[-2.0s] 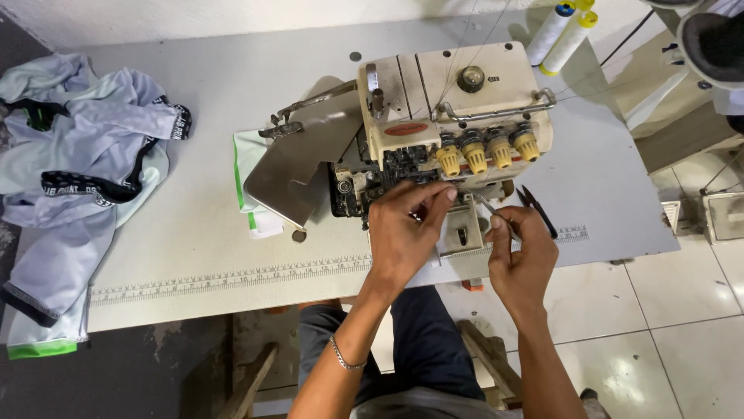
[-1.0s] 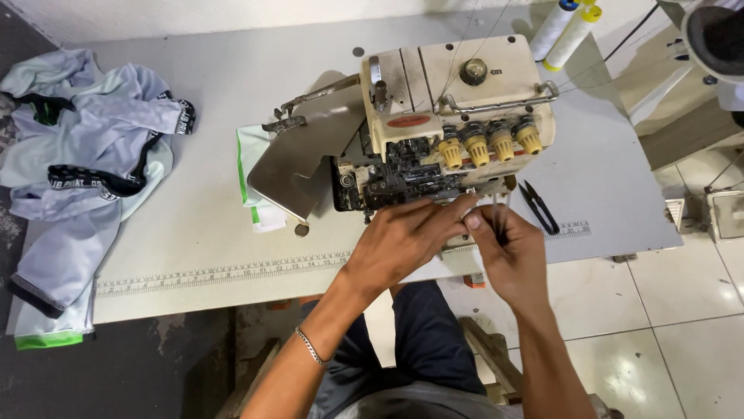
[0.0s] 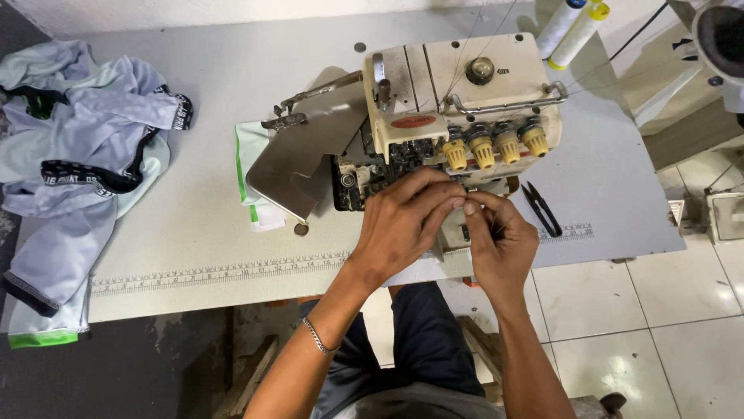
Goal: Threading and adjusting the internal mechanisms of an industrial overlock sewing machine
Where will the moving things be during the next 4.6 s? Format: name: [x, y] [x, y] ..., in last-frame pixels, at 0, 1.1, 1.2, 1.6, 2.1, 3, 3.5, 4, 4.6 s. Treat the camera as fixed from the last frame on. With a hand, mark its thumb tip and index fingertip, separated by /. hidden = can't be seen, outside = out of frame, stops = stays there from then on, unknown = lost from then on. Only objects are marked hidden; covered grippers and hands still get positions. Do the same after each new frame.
metal tweezers: [482, 207] [491, 221] [490, 221] [489, 216] [492, 194] [485, 187] stops
left hand: [456, 197]/[465, 192] [452, 194]/[452, 203] [450, 193]/[453, 202] [448, 193]/[457, 200] [424, 201]/[425, 181] [355, 239]/[360, 238] stops
right hand: [467, 204]/[465, 197] [500, 228]/[500, 217] [497, 225]/[498, 217] [502, 224]/[501, 217] [503, 204]/[501, 202] [495, 199]/[493, 194] [494, 201]/[492, 196] stops

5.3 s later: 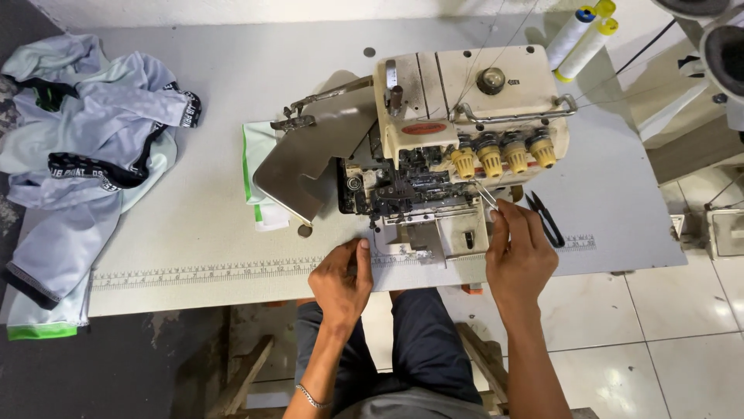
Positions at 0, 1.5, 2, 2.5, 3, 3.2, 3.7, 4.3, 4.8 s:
right hand: [496, 211]/[498, 203] [504, 206]/[501, 199] [508, 201]/[501, 196] [506, 200]/[501, 196] [505, 200]/[503, 195] [506, 200]/[501, 196] [506, 199]/[501, 194] [508, 200]/[501, 196] [507, 204]/[508, 197]

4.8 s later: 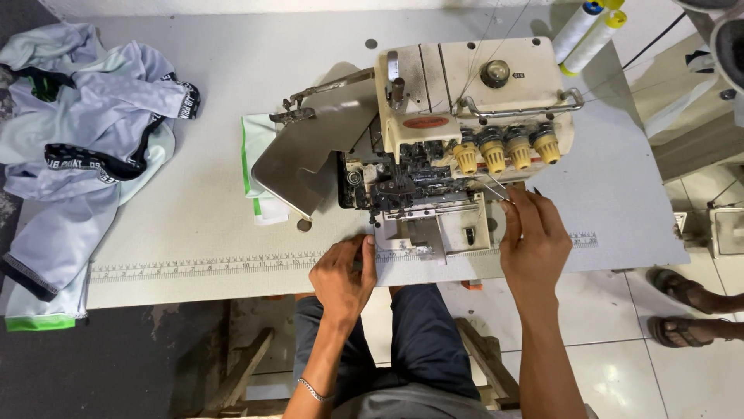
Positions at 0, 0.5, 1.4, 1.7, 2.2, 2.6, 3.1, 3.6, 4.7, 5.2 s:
metal tweezers: [498, 190] [498, 209] [474, 208] [475, 208] [459, 214] [453, 214] [450, 212] stops
left hand: [370, 239]/[366, 242] [371, 238]/[365, 243] [371, 239]/[367, 244] [372, 238]/[366, 243] [372, 239]/[366, 244] [371, 239]/[366, 245] [371, 239]/[366, 244] [372, 239]/[366, 245] [397, 219]/[392, 197] [390, 216]/[391, 194]
right hand: [509, 201]/[510, 194] [505, 220]/[508, 208] [473, 219]/[479, 220] [476, 218]/[477, 221] [458, 220]/[453, 231] [451, 222]/[445, 230] [446, 219]/[440, 227] stops

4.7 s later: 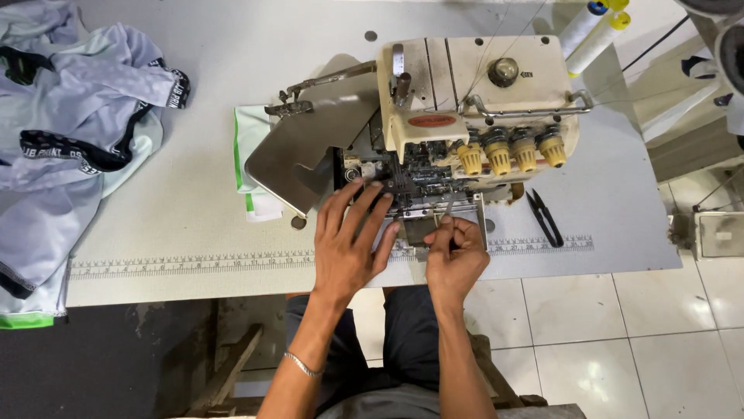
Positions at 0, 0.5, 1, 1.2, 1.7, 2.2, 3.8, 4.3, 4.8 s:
left hand: [399, 220]/[394, 198] [391, 218]/[393, 195] [387, 215]/[392, 196] [388, 216]/[393, 196] [394, 220]/[392, 195] [389, 219]/[392, 196] [417, 193]/[417, 203] [417, 195]/[418, 208] [395, 178]/[392, 181]
right hand: [446, 219]/[439, 229] [444, 217]/[438, 227] [446, 218]/[437, 229] [444, 217]/[437, 229] [441, 226]/[432, 232] [446, 217]/[439, 227] [635, 331]/[620, 319] unknown

